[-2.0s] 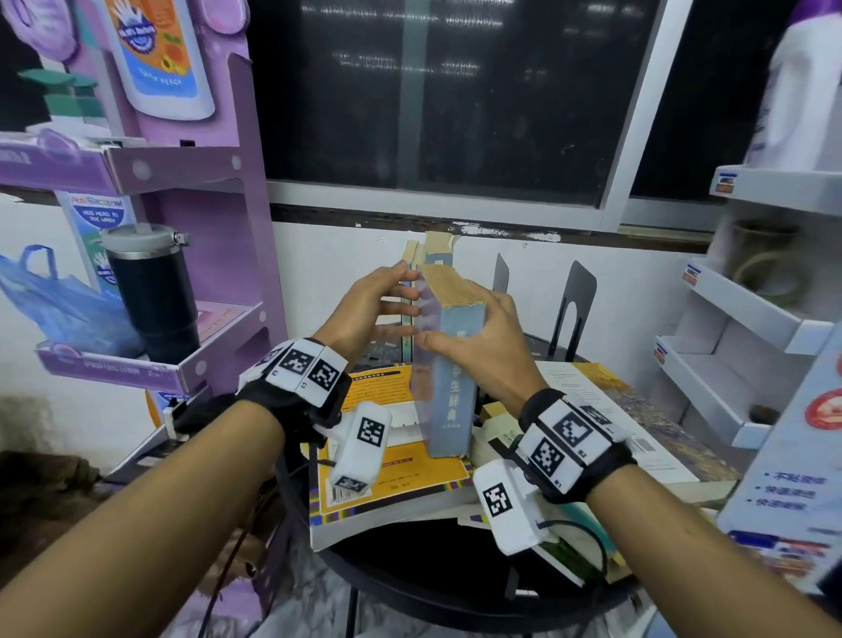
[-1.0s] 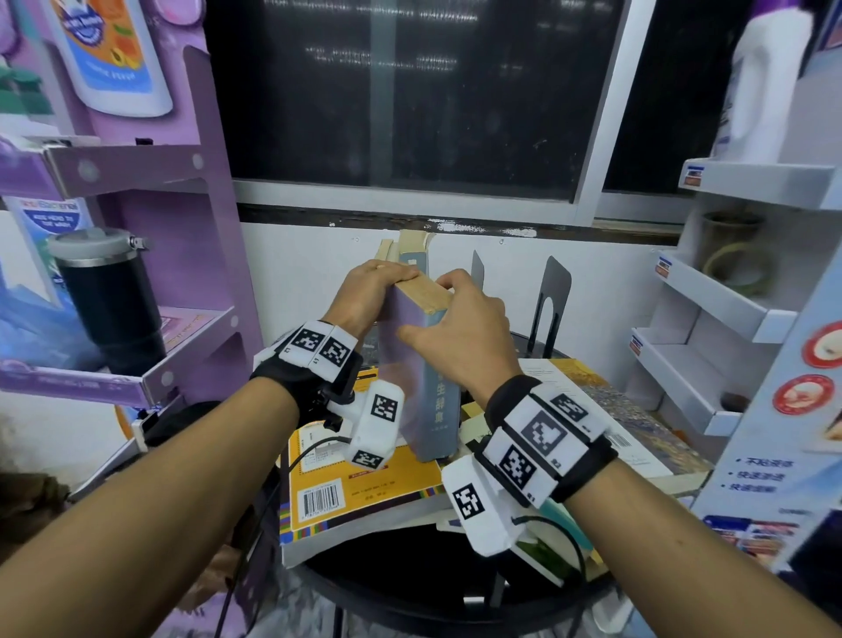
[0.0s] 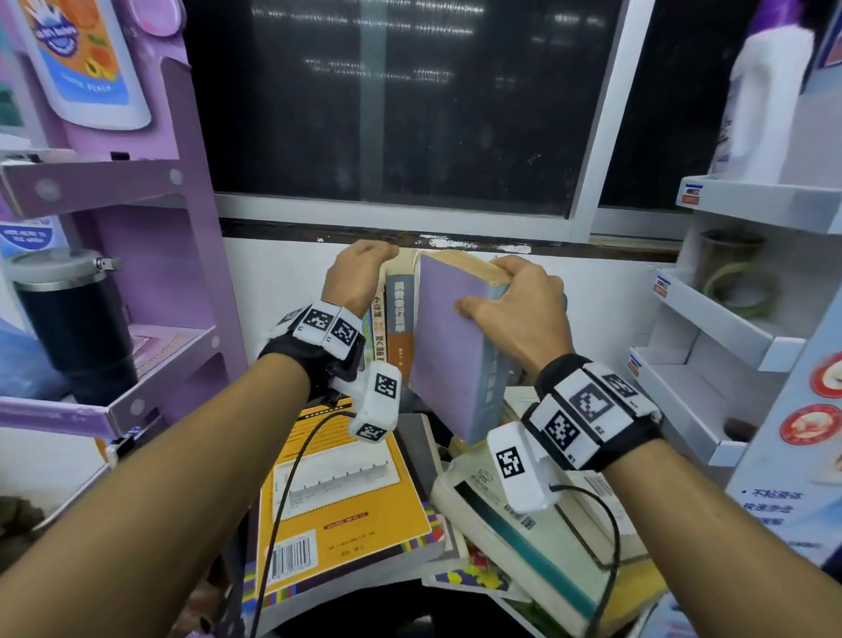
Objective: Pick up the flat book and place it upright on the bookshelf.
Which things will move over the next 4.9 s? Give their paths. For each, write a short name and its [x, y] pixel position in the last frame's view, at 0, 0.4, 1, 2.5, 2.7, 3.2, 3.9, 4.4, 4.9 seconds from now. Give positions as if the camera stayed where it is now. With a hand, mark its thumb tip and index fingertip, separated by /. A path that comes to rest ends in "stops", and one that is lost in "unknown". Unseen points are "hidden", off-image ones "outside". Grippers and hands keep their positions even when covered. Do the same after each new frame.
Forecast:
thick blue and lavender dictionary: [460, 345] [455, 326] [423, 333] [420, 341] [419, 339] [420, 338] [451, 355] stops
left hand: [395, 244]/[398, 247] [405, 263]/[398, 257] [400, 266]/[393, 267] [399, 265]/[392, 265] [398, 264]/[391, 264] [399, 265]/[392, 263] [388, 273]/[393, 264] [479, 317]/[473, 306] [553, 393]/[521, 408]
right hand: [461, 296]/[478, 277] [460, 289]/[475, 280] [415, 302]/[436, 288] [392, 342]/[426, 308] [391, 341]/[423, 307] [395, 339]/[427, 303] [433, 328]/[458, 303] [534, 357]/[555, 351] [593, 409]/[614, 413]

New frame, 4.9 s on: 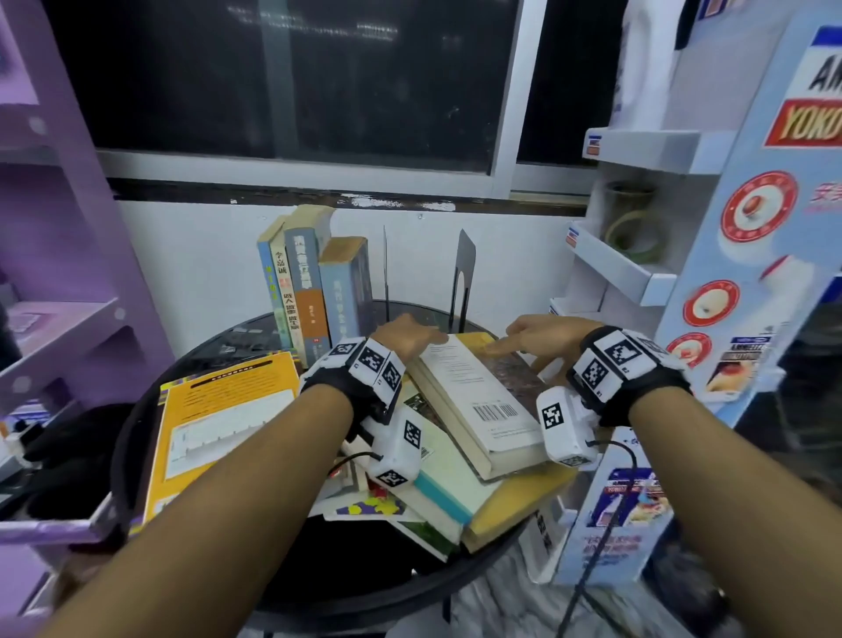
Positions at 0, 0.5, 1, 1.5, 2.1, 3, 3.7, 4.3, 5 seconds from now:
white and yellow book with mottled cover: [489, 397] [489, 398] [488, 390] [472, 329] [447, 321] [431, 336] [372, 301] [380, 208] [366, 212]
left hand: [454, 336]/[431, 354] [451, 353]/[412, 350] [456, 340]/[427, 327] [439, 270]/[416, 238] [413, 267]/[401, 239] [399, 266]/[411, 237] [301, 218]/[291, 191] [351, 240]/[303, 213] [347, 243]/[304, 216]
right hand: [486, 347]/[511, 351] [481, 364]/[506, 364] [474, 368]/[506, 359] [465, 311]/[512, 278] [458, 261]/[507, 245] [444, 262]/[459, 239] [386, 221]/[410, 206] [409, 147]/[431, 137] [390, 150]/[421, 148]

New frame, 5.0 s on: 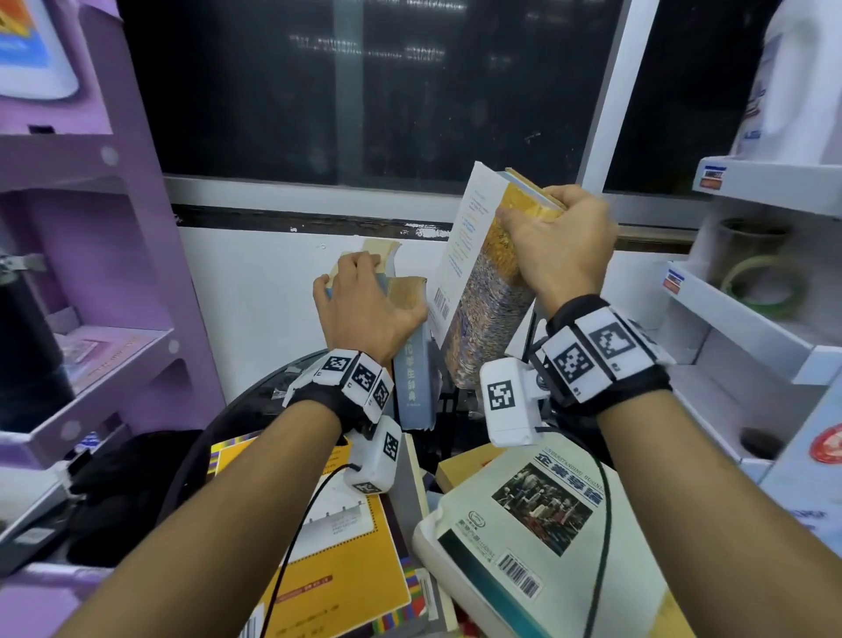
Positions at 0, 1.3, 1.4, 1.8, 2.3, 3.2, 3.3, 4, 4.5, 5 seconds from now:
white and yellow book with mottled cover: [487, 279] [452, 338] [452, 342] [448, 343] [446, 347] [446, 348] [447, 347] [445, 361] [441, 355] [441, 355]
orange book with dark spine: [329, 546] [329, 546] [329, 546] [329, 546] [329, 546] [329, 546] [329, 546] [329, 546] [329, 546] [286, 544]
left hand: [428, 293]/[380, 259] [427, 301]/[386, 262] [420, 303]/[382, 260] [418, 307]/[380, 260] [423, 313]/[392, 261] [405, 322]/[383, 266] [401, 325]/[382, 265] [348, 355]/[324, 302] [280, 420]/[251, 418] [280, 459]/[230, 444]
right hand: [500, 192]/[532, 188] [431, 280]/[464, 280] [437, 288]/[468, 279] [440, 300]/[468, 279] [426, 271]/[454, 280] [427, 287]/[458, 276] [425, 288]/[454, 277] [442, 316]/[457, 314] [316, 421]/[358, 407] [313, 453]/[356, 430]

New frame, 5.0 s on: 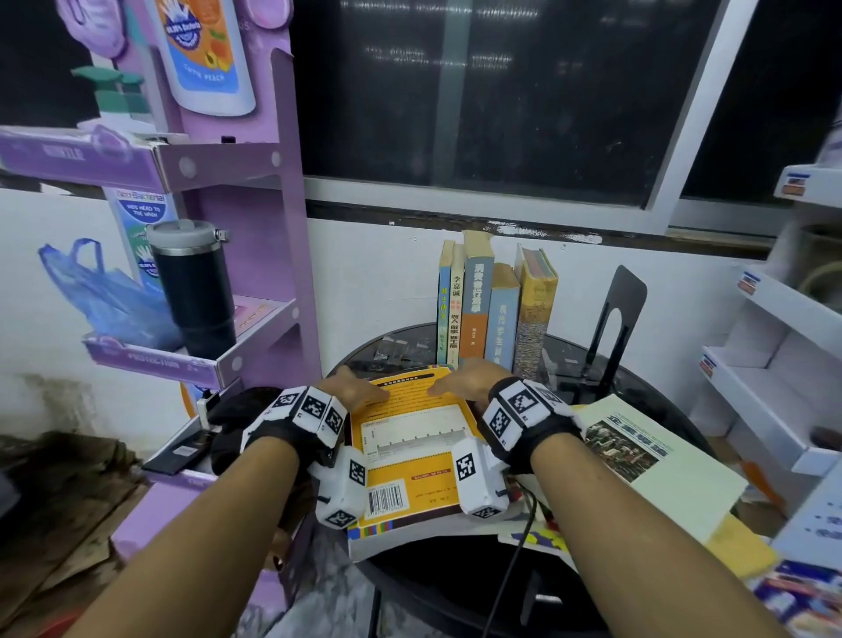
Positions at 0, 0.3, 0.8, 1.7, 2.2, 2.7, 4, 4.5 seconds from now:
orange book with dark spine: [412, 447] [412, 446] [417, 415] [447, 346] [441, 352] [485, 338] [642, 306] [598, 298]
left hand: [396, 396]/[352, 384] [388, 403]/[345, 389] [389, 356]/[352, 333] [402, 265]/[385, 251] [390, 249]/[397, 250] [432, 208]/[446, 223] [569, 267]/[553, 253] [563, 269]/[550, 260]
right hand: [428, 389]/[455, 380] [431, 394]/[463, 377] [441, 374]/[464, 368] [471, 273]/[505, 261] [461, 279]/[468, 253] [502, 247]/[510, 215] [655, 222]/[673, 204] [610, 232]/[623, 225]

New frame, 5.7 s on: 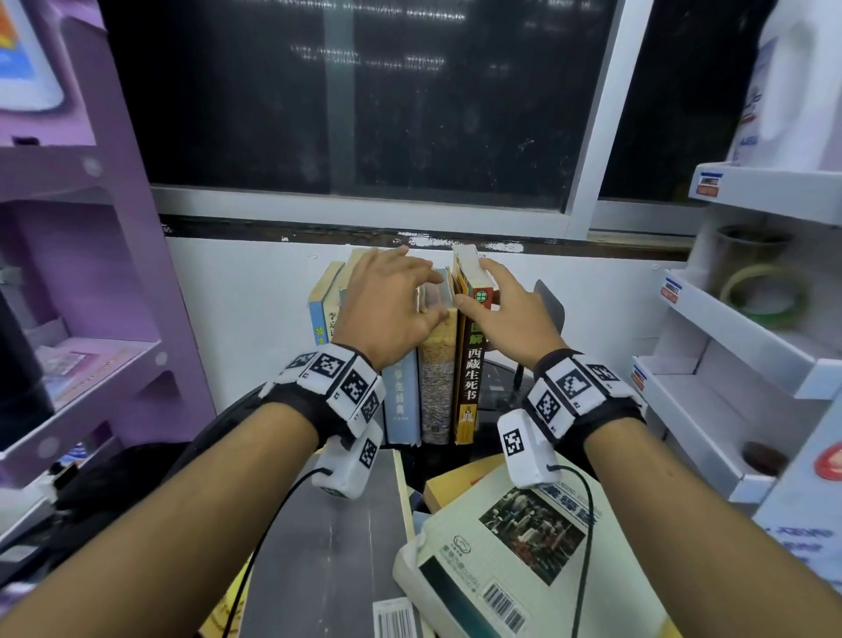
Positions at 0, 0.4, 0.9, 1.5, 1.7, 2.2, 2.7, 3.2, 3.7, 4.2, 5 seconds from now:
pale green book with cover photo: [533, 559] [533, 559] [533, 559] [533, 559] [533, 559] [533, 559] [538, 538] [532, 533] [538, 467] [545, 417] [519, 436]
left hand: [451, 305]/[439, 275] [447, 304]/[415, 288] [445, 305]/[413, 289] [431, 309]/[427, 291] [436, 325]/[439, 305] [511, 431]/[484, 397] [524, 515]/[484, 470] [519, 519]/[477, 484] [517, 454]/[494, 432] [500, 396]/[479, 368] [471, 293]/[460, 289]
right hand: [453, 293]/[475, 260] [452, 346]/[469, 267] [449, 342]/[466, 269] [462, 340]/[478, 273] [472, 349]/[492, 288] [556, 449]/[570, 415] [599, 537]/[626, 536] [603, 549]/[617, 518] [610, 451]/[642, 423] [615, 387]/[656, 332] [569, 404]/[559, 339]

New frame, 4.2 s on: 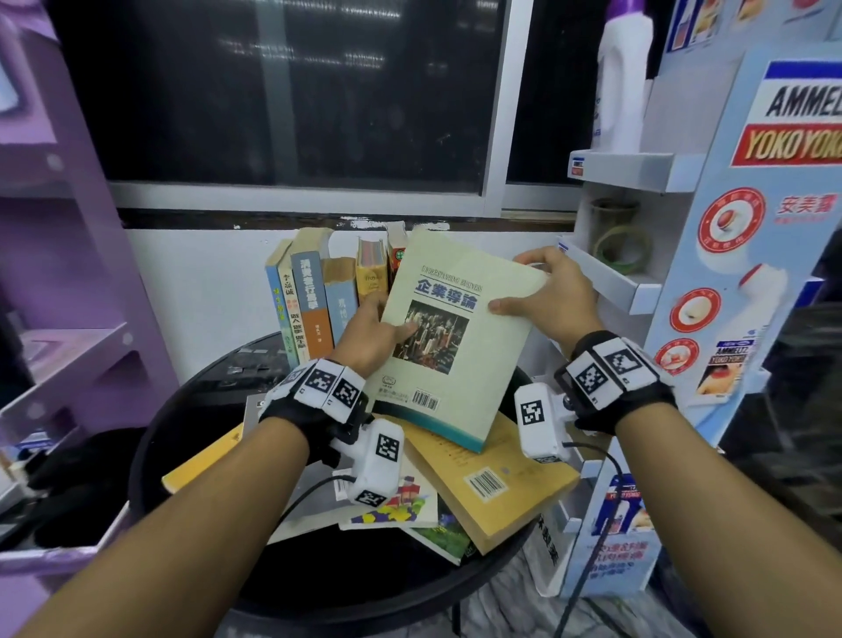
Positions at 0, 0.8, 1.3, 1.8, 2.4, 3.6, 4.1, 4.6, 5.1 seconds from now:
pale green book with cover photo: [454, 338] [431, 347] [425, 349] [474, 326] [455, 278] [418, 305] [416, 306] stops
left hand: [415, 318]/[400, 302] [386, 242]/[381, 244] [367, 233]/[374, 246] [392, 229]/[387, 222] [401, 236]/[399, 233] [395, 240]/[393, 239] stops
right hand: [490, 302]/[516, 263] [449, 304]/[441, 264] [436, 291]/[438, 256] [481, 268]/[488, 237] [461, 226]/[479, 206] [405, 284]/[414, 245] [401, 307]/[415, 241] [398, 304]/[411, 240] [400, 306]/[418, 238]

